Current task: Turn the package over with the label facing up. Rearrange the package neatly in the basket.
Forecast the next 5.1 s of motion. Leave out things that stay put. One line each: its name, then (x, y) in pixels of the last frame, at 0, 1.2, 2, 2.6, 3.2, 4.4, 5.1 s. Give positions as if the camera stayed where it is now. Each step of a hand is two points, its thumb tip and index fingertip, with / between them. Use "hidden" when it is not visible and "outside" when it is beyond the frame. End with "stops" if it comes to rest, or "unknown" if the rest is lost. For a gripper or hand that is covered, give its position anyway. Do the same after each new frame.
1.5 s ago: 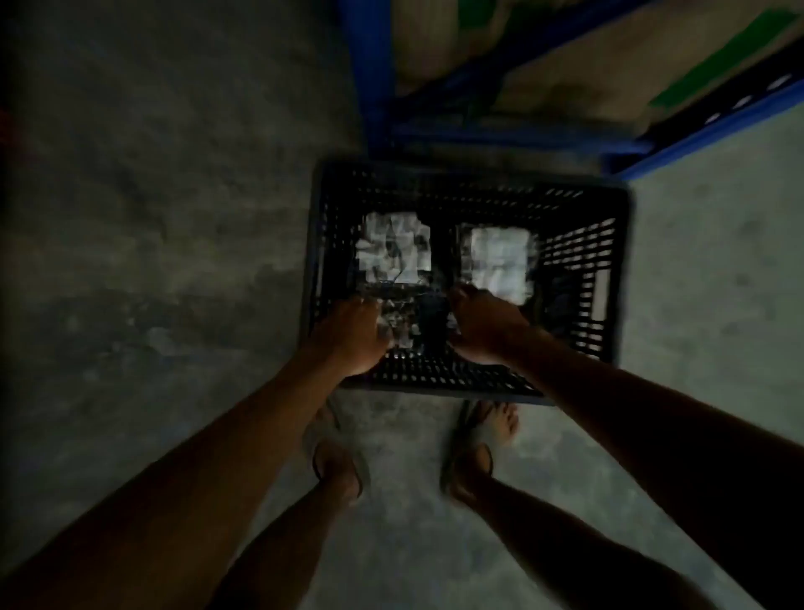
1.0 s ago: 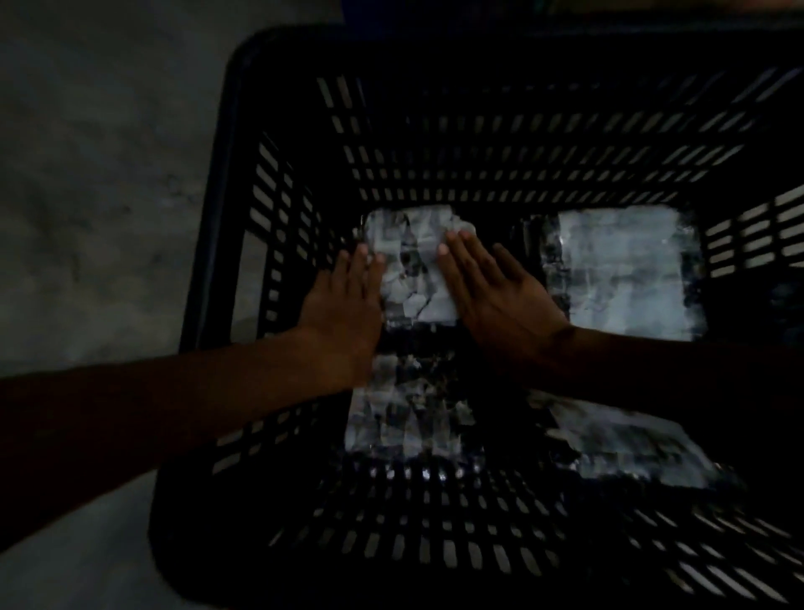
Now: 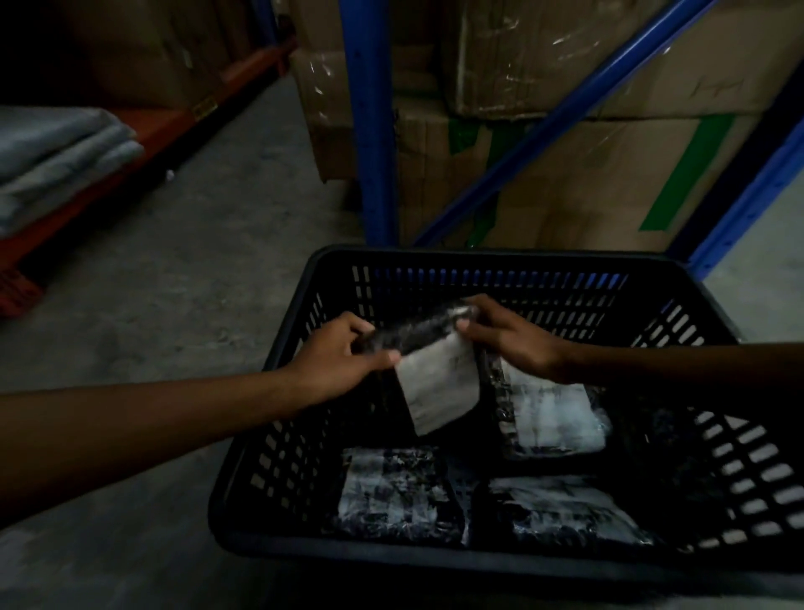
black wrapped package with white label: (430, 371) (407, 394) (403, 393) (403, 393) hidden hidden hidden
black wrapped package with white label: (394, 496) (394, 496) (387, 493) (394, 481) (418, 386) (432, 378) (432, 378)
black wrapped package with white label: (550, 409) (550, 409) (550, 409) (550, 409) (550, 409) (537, 397) (529, 323)
left hand: (403, 354)/(376, 338) (391, 365)/(365, 353) (322, 505)/(357, 450) (322, 486)/(364, 463) (393, 353)/(379, 355) (500, 441)/(513, 372) (514, 248)/(499, 263)
right hand: (458, 321)/(451, 315) (416, 380)/(426, 374) (446, 497)/(402, 466) (452, 482)/(416, 449) (464, 313)/(442, 345) (575, 375)/(585, 342) (565, 247)/(554, 258)

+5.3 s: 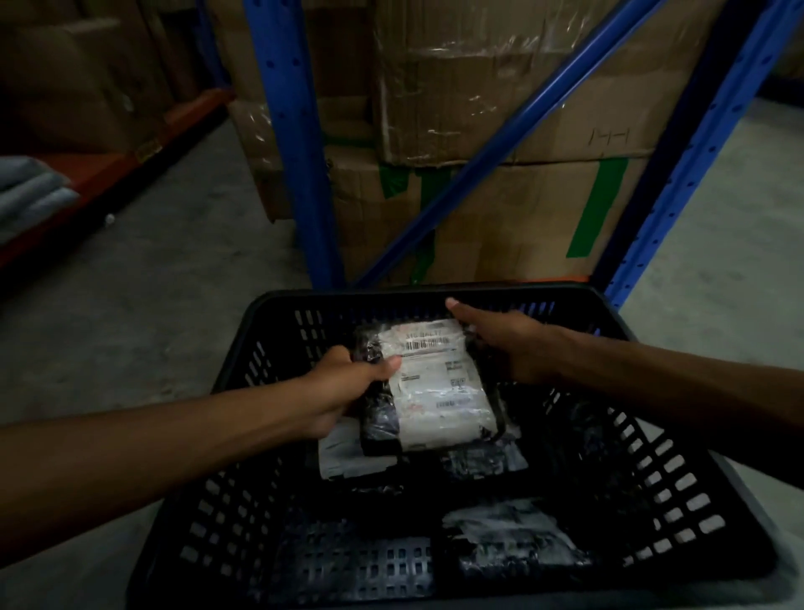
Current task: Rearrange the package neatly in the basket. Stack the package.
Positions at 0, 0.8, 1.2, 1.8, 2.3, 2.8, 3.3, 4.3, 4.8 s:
black wrapped package with white label: (430, 385) (356, 410) (356, 402) stops
black wrapped package with white label: (484, 453) (484, 453) (477, 422) (500, 409) (493, 407) (475, 423) (483, 441) hidden hidden
black wrapped package with white label: (513, 543) (513, 543) (513, 543) (513, 543) (513, 543) (513, 543) (513, 543) (515, 442) (489, 423)
left hand: (403, 362)/(384, 364) (368, 393)/(345, 336) (459, 457)/(455, 398) (472, 437)/(462, 397) (471, 389)/(448, 386) (452, 420)/(429, 391) (454, 427)/(428, 373) (456, 356)/(477, 387) (457, 399)/(442, 404)
right hand: (439, 308)/(447, 332) (429, 380)/(432, 357) (497, 442)/(498, 406) (520, 405)/(510, 397) (496, 344)/(504, 354) unknown

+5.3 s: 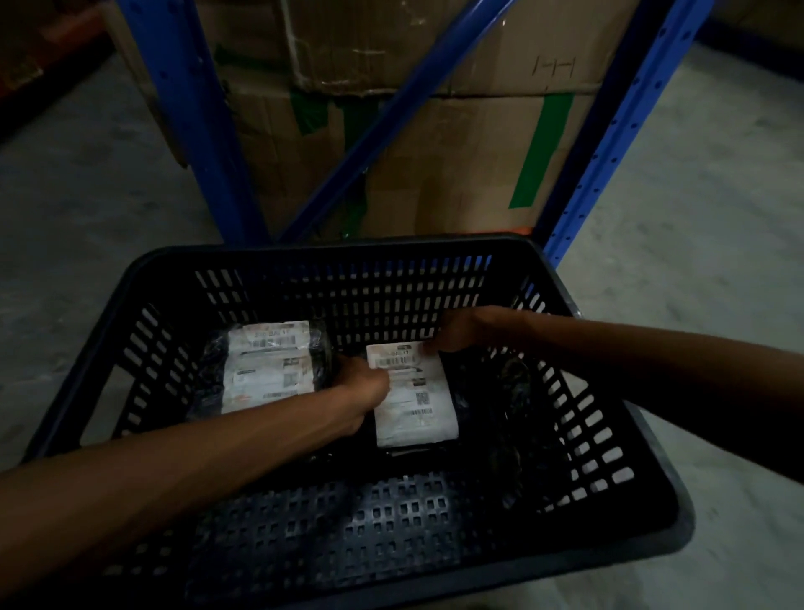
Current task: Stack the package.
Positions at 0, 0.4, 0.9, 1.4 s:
black plastic-wrapped package: (521, 430) (521, 430) (513, 436) (504, 442)
left hand: (382, 372)/(369, 360) (479, 484)/(485, 449) unknown
right hand: (424, 346)/(424, 331) (521, 377)/(472, 331) unknown

